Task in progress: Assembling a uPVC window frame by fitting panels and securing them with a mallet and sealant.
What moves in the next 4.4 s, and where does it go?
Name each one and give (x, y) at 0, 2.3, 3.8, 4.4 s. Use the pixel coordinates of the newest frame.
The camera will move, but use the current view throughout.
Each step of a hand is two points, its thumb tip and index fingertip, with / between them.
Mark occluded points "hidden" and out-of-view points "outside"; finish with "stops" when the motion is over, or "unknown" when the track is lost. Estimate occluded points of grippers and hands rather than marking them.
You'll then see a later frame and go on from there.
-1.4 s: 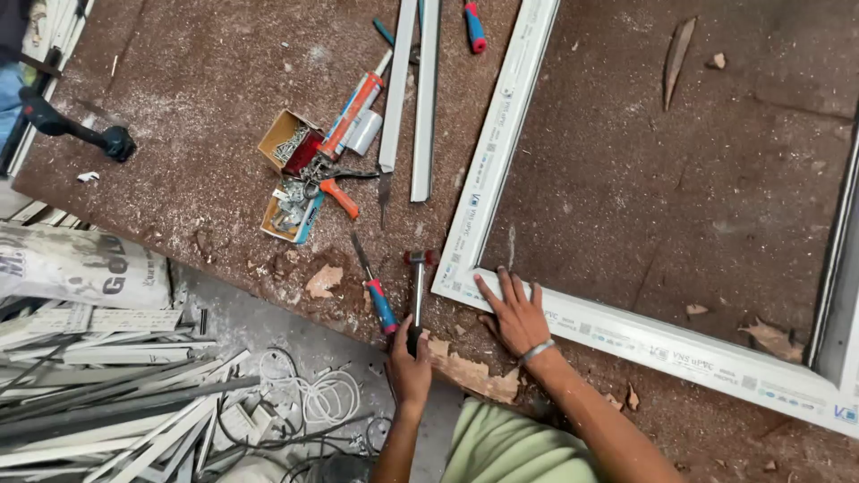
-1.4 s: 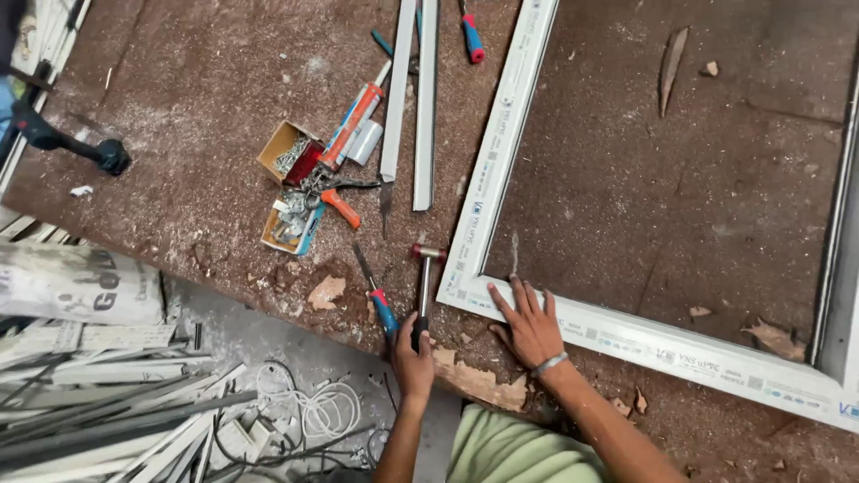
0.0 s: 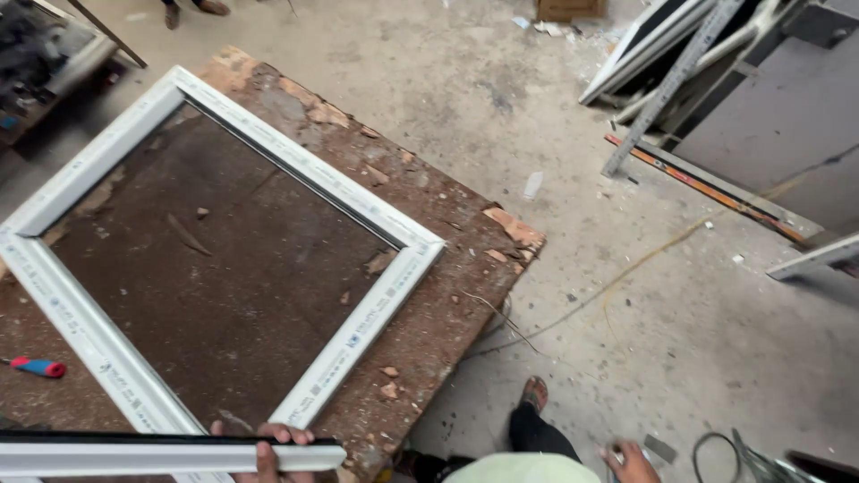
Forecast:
long white uPVC glazing bead strip: (148, 456) (397, 68) (244, 143) (237, 151)
left hand: (267, 432)/(222, 428) (369, 144)/(356, 149) (374, 232)/(376, 260) (353, 225)/(360, 257)
right hand: (599, 449)/(609, 439) (501, 45)/(508, 46) (242, 131)/(222, 139) (240, 139)/(224, 145)

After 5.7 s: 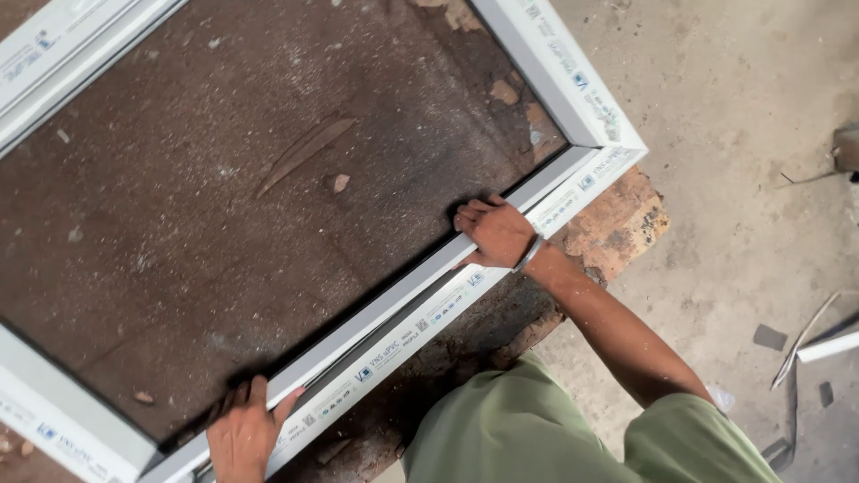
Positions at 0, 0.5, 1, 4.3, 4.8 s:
long white uPVC glazing bead strip: (369, 318) (376, 315) (381, 311) (390, 266) (377, 268)
left hand: (297, 389)/(258, 388) (281, 405)/(240, 395) (253, 421)/(220, 425) unknown
right hand: (457, 265)/(464, 220) (469, 263)/(463, 224) (485, 246)/(482, 216) (453, 232)/(452, 206) (445, 230)/(440, 203)

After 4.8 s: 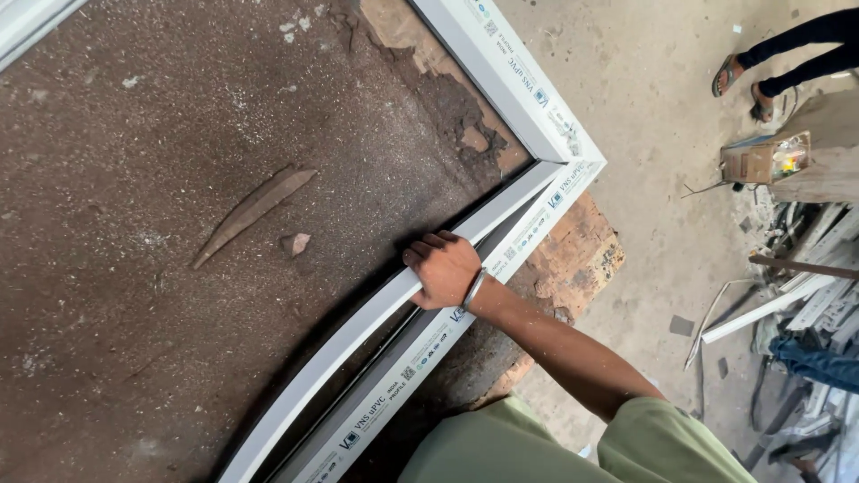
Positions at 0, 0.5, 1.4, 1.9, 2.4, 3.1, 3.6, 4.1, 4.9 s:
long white uPVC glazing bead strip: (349, 335) (359, 337) (357, 331) (342, 332) (335, 345) (325, 336) (320, 337) (333, 317) (323, 327)
white uPVC window frame: (242, 215) (242, 215) (242, 215) (237, 220) (246, 234) (250, 234) (241, 234) (223, 245) (223, 245)
right hand: (421, 286)/(415, 256) (424, 286)/(418, 255) (409, 297)/(403, 263) (392, 303)/(384, 269) (392, 311)/(387, 276) (390, 307)/(384, 272) (384, 303)/(379, 271) (391, 280)/(403, 259) (409, 265)/(418, 247)

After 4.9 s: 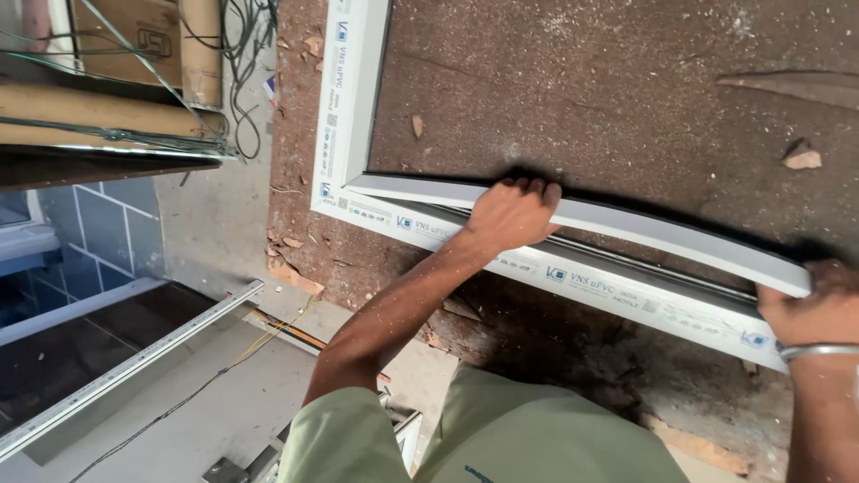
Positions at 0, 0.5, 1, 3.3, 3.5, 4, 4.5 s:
long white uPVC glazing bead strip: (658, 233) (645, 248) (630, 245) (631, 328) (631, 315) (622, 316) (604, 318)
left hand: (549, 222)/(538, 194) (513, 219)/(512, 195) (489, 222)/(492, 192) (500, 284)/(491, 269) (493, 267)/(471, 260) (488, 268)/(466, 265) (471, 296)/(452, 263)
right hand: (772, 282)/(799, 281) (767, 302)/(826, 278) (805, 321)/(855, 303) (766, 400)/(805, 389) (765, 389)/(807, 378) (755, 385)/(792, 378) (759, 388)/(798, 376)

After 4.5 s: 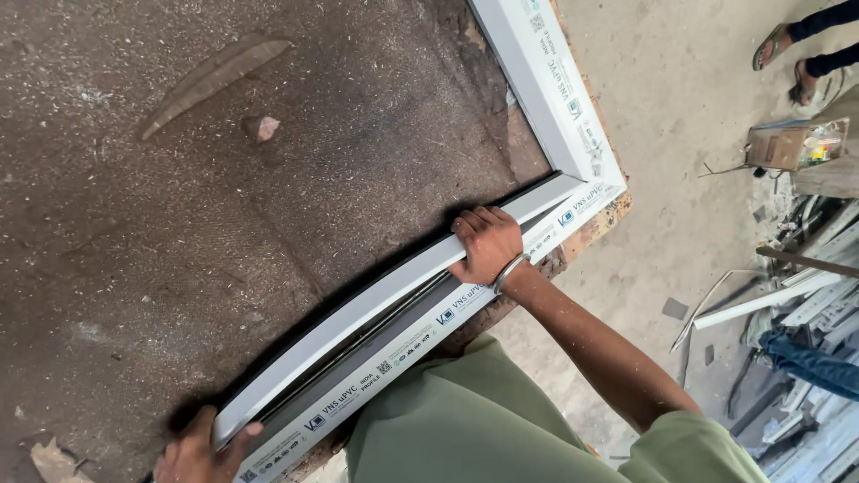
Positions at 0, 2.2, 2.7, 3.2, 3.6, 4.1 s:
long white uPVC glazing bead strip: (346, 319) (335, 324) (348, 335) (351, 329) (351, 339) (330, 345)
right hand: (453, 255)/(459, 223) (454, 259)/(458, 222) (463, 269)/(464, 230) (462, 272)/(461, 229) (431, 302)/(429, 253) (432, 291)/(430, 243)

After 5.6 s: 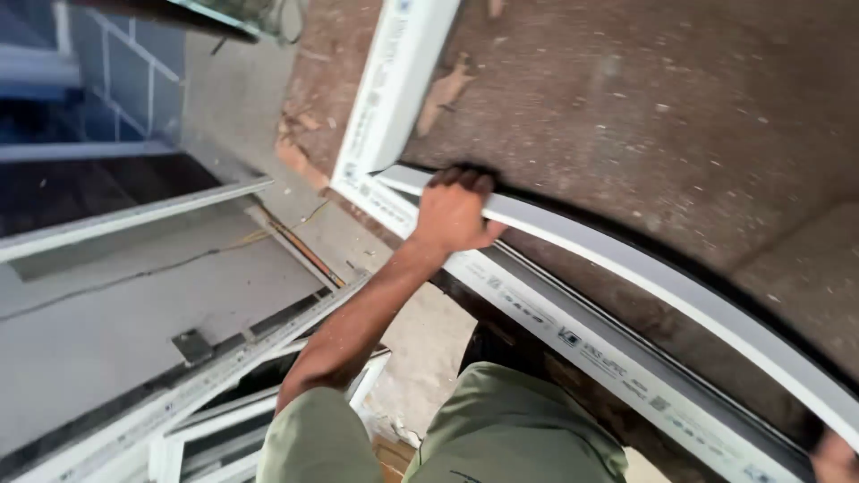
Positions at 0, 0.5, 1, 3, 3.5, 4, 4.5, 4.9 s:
red-faced mallet with steel shaft: hidden hidden hidden (335, 183) (328, 243) (363, 238) (707, 357) outside
long white uPVC glazing bead strip: (678, 291) (673, 307) (631, 284) hidden hidden hidden (710, 331) (685, 329)
left hand: (493, 218)/(477, 187) (483, 228)/(470, 202) (459, 224)/(451, 188) (340, 207)/(345, 171) (348, 272)/(320, 241) (370, 263)/(352, 234) (641, 394)/(673, 361) outside

